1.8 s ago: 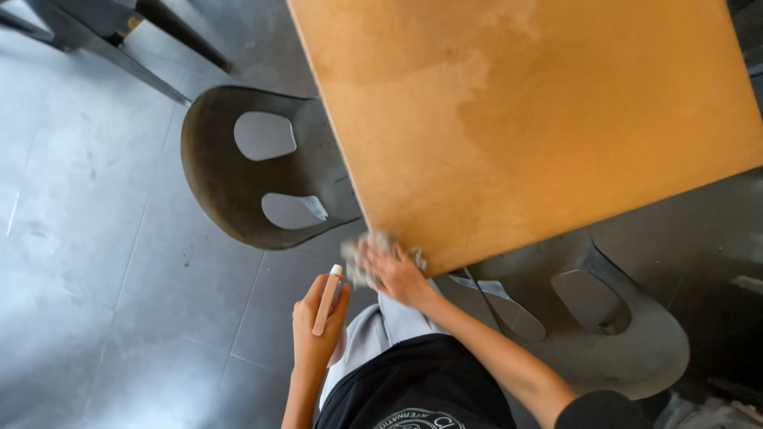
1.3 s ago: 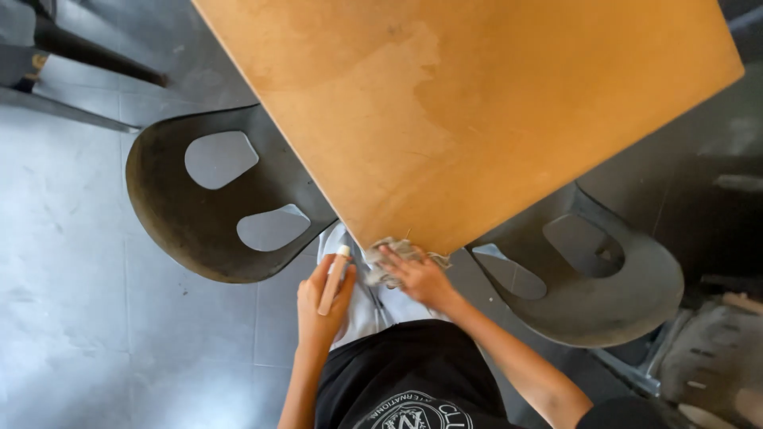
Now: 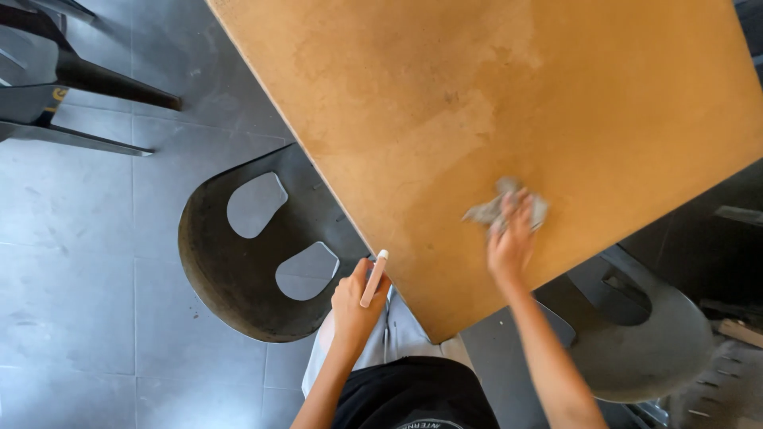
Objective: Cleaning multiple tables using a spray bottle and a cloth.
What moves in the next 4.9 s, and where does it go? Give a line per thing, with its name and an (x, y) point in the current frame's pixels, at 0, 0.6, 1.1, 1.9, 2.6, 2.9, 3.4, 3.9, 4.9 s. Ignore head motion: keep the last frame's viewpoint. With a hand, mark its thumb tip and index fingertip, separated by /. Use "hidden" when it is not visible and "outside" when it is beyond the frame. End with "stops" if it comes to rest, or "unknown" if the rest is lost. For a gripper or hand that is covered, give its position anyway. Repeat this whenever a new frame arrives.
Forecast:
pink spray bottle: (371, 288) (307, 294) (320, 295) (339, 292) (364, 334) (314, 339) outside (47, 171) outside
grey-beige cleaning cloth: (510, 209) (376, 252) (386, 245) (491, 96) (529, 143) (405, 205) (389, 218) (388, 210) (405, 81)
left hand: (383, 272)/(374, 272) (321, 267)/(315, 266) (336, 274)/(330, 269) (355, 271)/(352, 266) (382, 315)/(377, 309) (335, 312)/(336, 300) (15, 320)/(17, 311) (88, 165)/(96, 160) outside
right hand: (497, 225)/(509, 195) (384, 272)/(365, 253) (393, 272)/(372, 246) (481, 113)/(488, 81) (495, 159)/(519, 130) (382, 222)/(391, 194) (371, 206)/(398, 200) (369, 199)/(398, 198) (384, 65)/(416, 58)

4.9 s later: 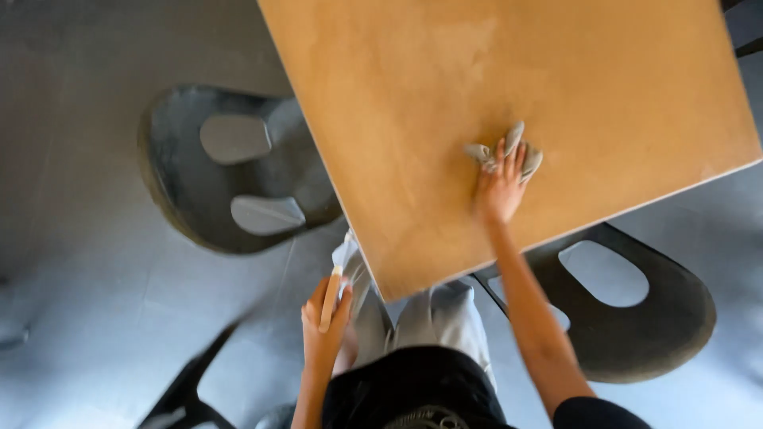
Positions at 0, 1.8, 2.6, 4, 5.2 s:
pink spray bottle: (335, 312) (345, 136) (335, 155) outside outside
grey-beige cleaning cloth: (507, 156) (392, 58) (463, 215) outside outside
left hand: (348, 287)/(346, 285) (349, 139)/(347, 128) (350, 152)/(345, 131) outside outside
right hand: (482, 172)/(492, 144) (397, 77)/(393, 49) (446, 224)/(464, 203) outside outside

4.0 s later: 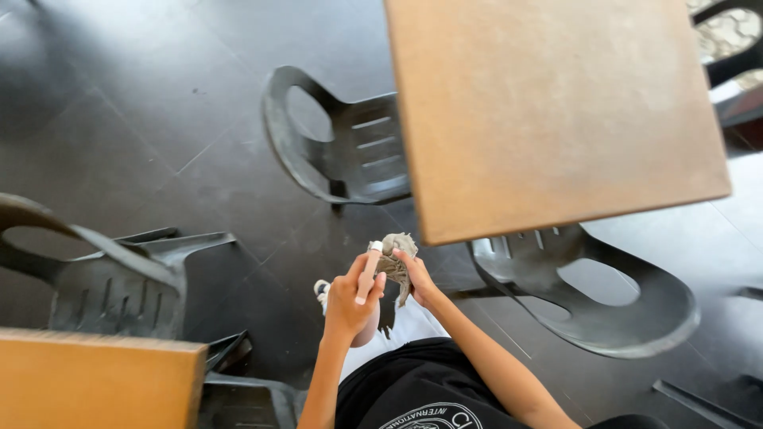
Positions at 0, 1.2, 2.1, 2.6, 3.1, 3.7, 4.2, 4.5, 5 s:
pink spray bottle: (366, 298) (557, 421) outside outside (740, 213) outside (754, 182) (762, 172) outside
grey-beige cleaning cloth: (396, 260) (549, 395) outside outside (745, 159) outside (689, 166) (611, 45) (643, 41)
left hand: (380, 273)/(377, 255) (561, 381)/(557, 370) outside outside/(758, 198) (711, 192)/(684, 186) (758, 102)/(737, 107) (727, 178)/(707, 183) (737, 169)/(718, 174) (760, 165)/(743, 169)
right hand: (397, 252)/(389, 254) (563, 392)/(541, 379) outside outside (759, 143)/(731, 149) outside (699, 162)/(674, 169) (616, 76)/(599, 65) (643, 75)/(625, 65)

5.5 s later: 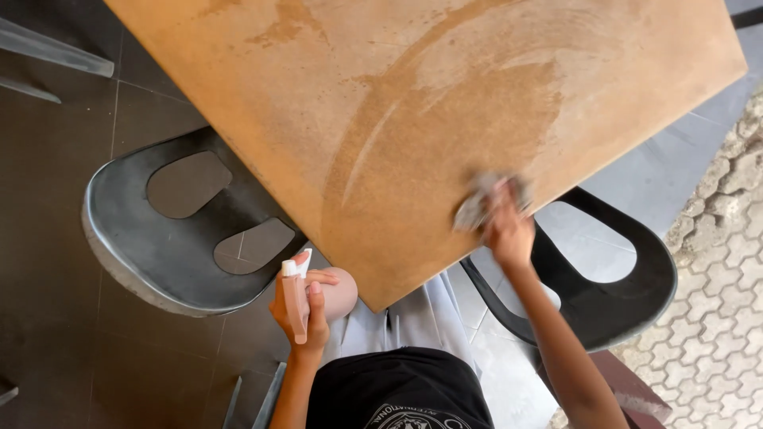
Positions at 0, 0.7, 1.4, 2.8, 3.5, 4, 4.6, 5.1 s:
pink spray bottle: (321, 296) (419, 290) (453, 247) (513, 221) (459, 224) (418, 233) (383, 269) (343, 330)
grey-beige cleaning cloth: (491, 200) (645, 157) (497, 139) (727, 60) (518, 5) outside (429, 71) (327, 94)
left hand: (315, 283)/(307, 259) (440, 268)/(435, 255) (461, 230)/(466, 204) (532, 205)/(526, 186) (474, 203)/(468, 185) (431, 204)/(423, 189) (382, 235)/(376, 217) (334, 300)/(330, 281)
right hand: (486, 221)/(487, 195) (645, 158)/(664, 140) (511, 157)/(502, 128) (677, 61)/(709, 25) (529, 48)/outside (580, 7)/outside (430, 106)/(413, 70) (320, 135)/(297, 105)

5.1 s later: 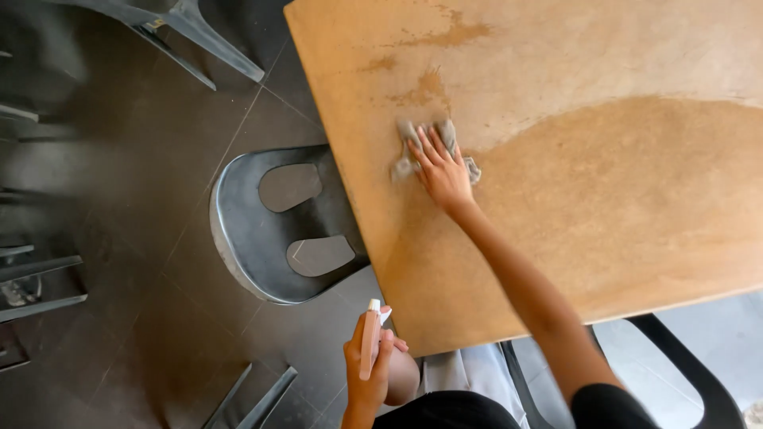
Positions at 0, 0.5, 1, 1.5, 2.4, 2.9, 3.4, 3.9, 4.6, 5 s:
pink spray bottle: (387, 360) (312, 383) (316, 414) outside outside outside outside outside outside outside
grey-beige cleaning cloth: (434, 150) (371, 237) (411, 361) outside outside outside outside outside outside outside
left hand: (389, 330)/(389, 312) (321, 354)/(325, 334) (341, 398)/(344, 380) outside outside/(712, 390) outside outside outside outside outside
right hand: (415, 182)/(406, 153) (367, 255)/(348, 234) (403, 373)/(400, 350) outside outside outside outside outside outside outside

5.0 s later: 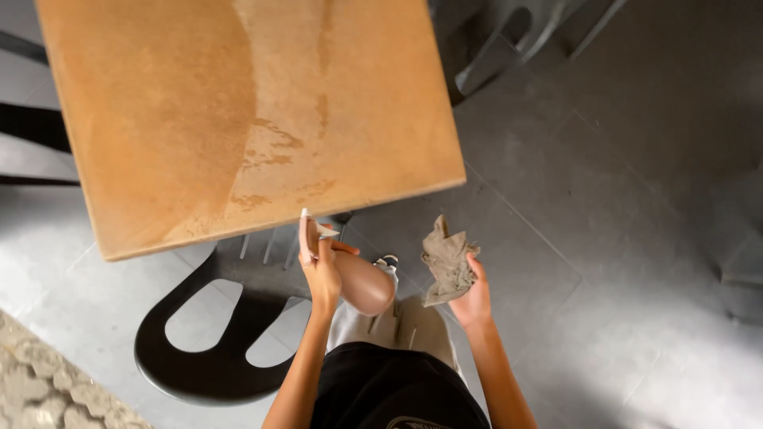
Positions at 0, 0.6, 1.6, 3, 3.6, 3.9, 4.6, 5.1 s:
pink spray bottle: (352, 275) (305, 235) (207, 208) (291, 156) (275, 123) (281, 119) (302, 90) (307, 74)
grey-beige cleaning cloth: (448, 262) (384, 47) (213, 208) (345, 151) (372, 160) (342, 20) (387, 118) (419, 58)
left hand: (325, 239)/(306, 209) (279, 217)/(266, 203) (198, 206)/(176, 196) (294, 146)/(283, 131) (270, 111)/(257, 110) (279, 117)/(260, 114) (302, 83)/(285, 76) (309, 69)/(291, 63)
right hand: (470, 255)/(450, 243) (362, 67)/(356, 42) (222, 222)/(194, 226) (344, 172)/(322, 146) (372, 171)/(349, 148) (337, 59)/(326, 25) (390, 130)/(375, 104) (418, 76)/(418, 47)

